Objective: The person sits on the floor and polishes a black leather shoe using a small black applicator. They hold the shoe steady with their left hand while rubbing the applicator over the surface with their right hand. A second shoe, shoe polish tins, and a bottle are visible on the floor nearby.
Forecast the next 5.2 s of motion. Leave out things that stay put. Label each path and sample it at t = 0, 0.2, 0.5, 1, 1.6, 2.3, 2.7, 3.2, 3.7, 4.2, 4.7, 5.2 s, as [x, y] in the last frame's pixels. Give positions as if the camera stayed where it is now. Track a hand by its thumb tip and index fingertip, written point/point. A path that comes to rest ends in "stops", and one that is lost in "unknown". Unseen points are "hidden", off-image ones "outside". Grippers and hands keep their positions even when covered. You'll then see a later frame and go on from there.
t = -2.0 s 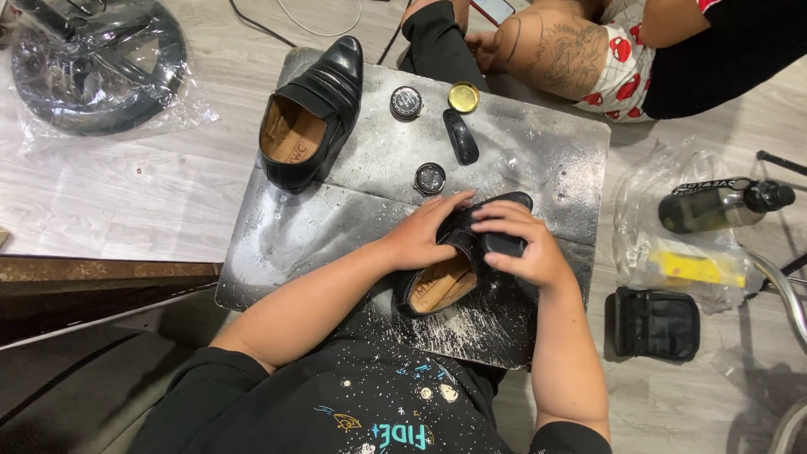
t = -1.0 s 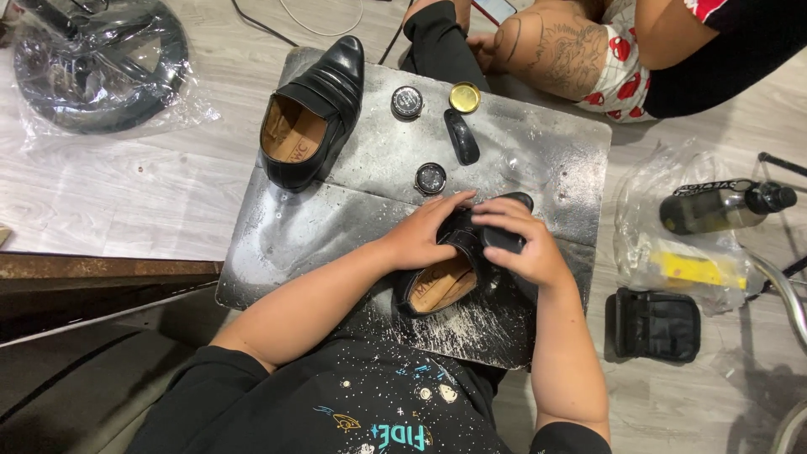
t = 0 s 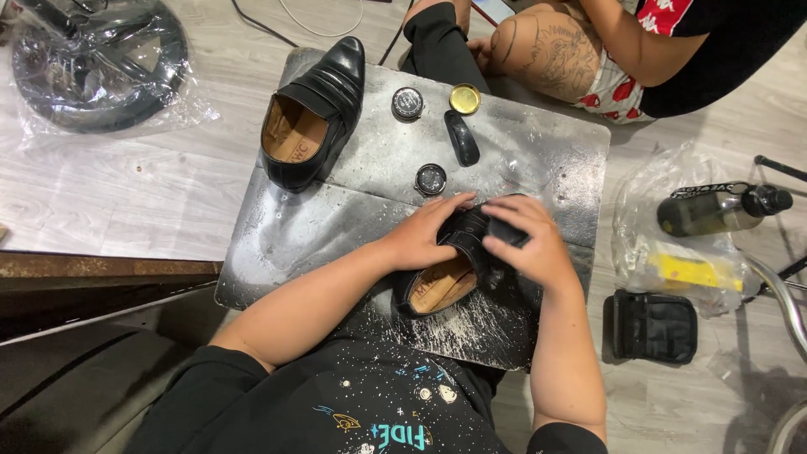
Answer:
small black polish applicator: [507, 231] [503, 239] [511, 220] [516, 217] [517, 221] [505, 236] [523, 216] [520, 216] [511, 226] [510, 218] [507, 220] [503, 241]
right hand: [480, 242]/[482, 211] [477, 252]/[473, 221] [487, 226]/[496, 198] [491, 221]/[501, 194] [490, 227]/[502, 198] [481, 254]/[479, 218] [499, 217]/[509, 193] [492, 221]/[505, 195] [485, 238]/[490, 206] [483, 225]/[493, 197] [483, 229]/[486, 201] [481, 257]/[475, 225]

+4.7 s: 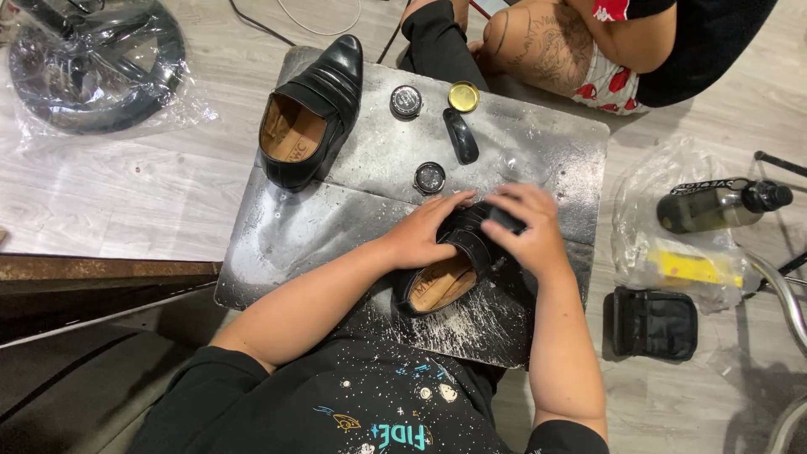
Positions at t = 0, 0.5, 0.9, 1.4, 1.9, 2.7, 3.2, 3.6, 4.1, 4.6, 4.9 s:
small black polish applicator: [507, 219] [503, 240] [524, 208] [510, 220] [510, 219] [506, 229] [499, 225] [500, 224] [501, 218] [494, 250] [512, 213]
right hand: [483, 228]/[485, 200] [480, 255]/[474, 223] [498, 207]/[510, 185] [484, 220]/[494, 195] [485, 221]/[495, 194] [485, 235]/[489, 207] [478, 222]/[479, 203] [474, 230]/[483, 200] [476, 229]/[481, 195] [479, 274]/[463, 229] [487, 222]/[504, 188]

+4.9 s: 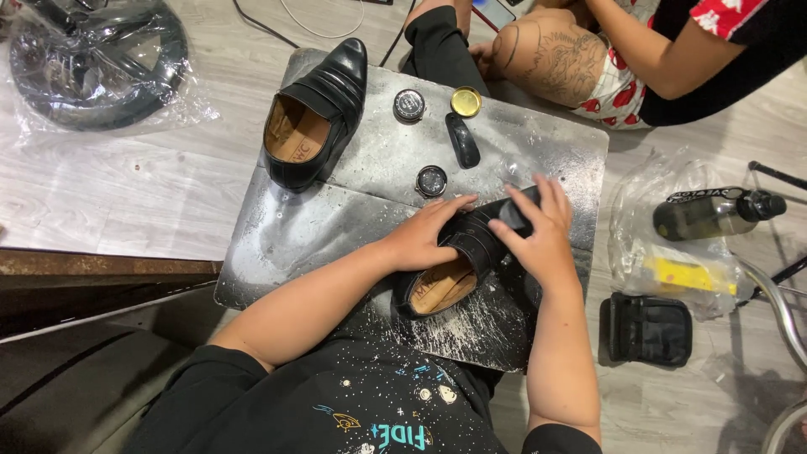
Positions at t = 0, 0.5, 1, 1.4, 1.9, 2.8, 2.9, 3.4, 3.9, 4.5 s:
small black polish applicator: [514, 216] [499, 242] [499, 231] [499, 232] [507, 225] [521, 215] [519, 216] [499, 241] [515, 219] [519, 217]
right hand: [490, 224]/[506, 190] [476, 259]/[473, 221] [475, 249]/[478, 211] [476, 246]/[479, 210] unknown

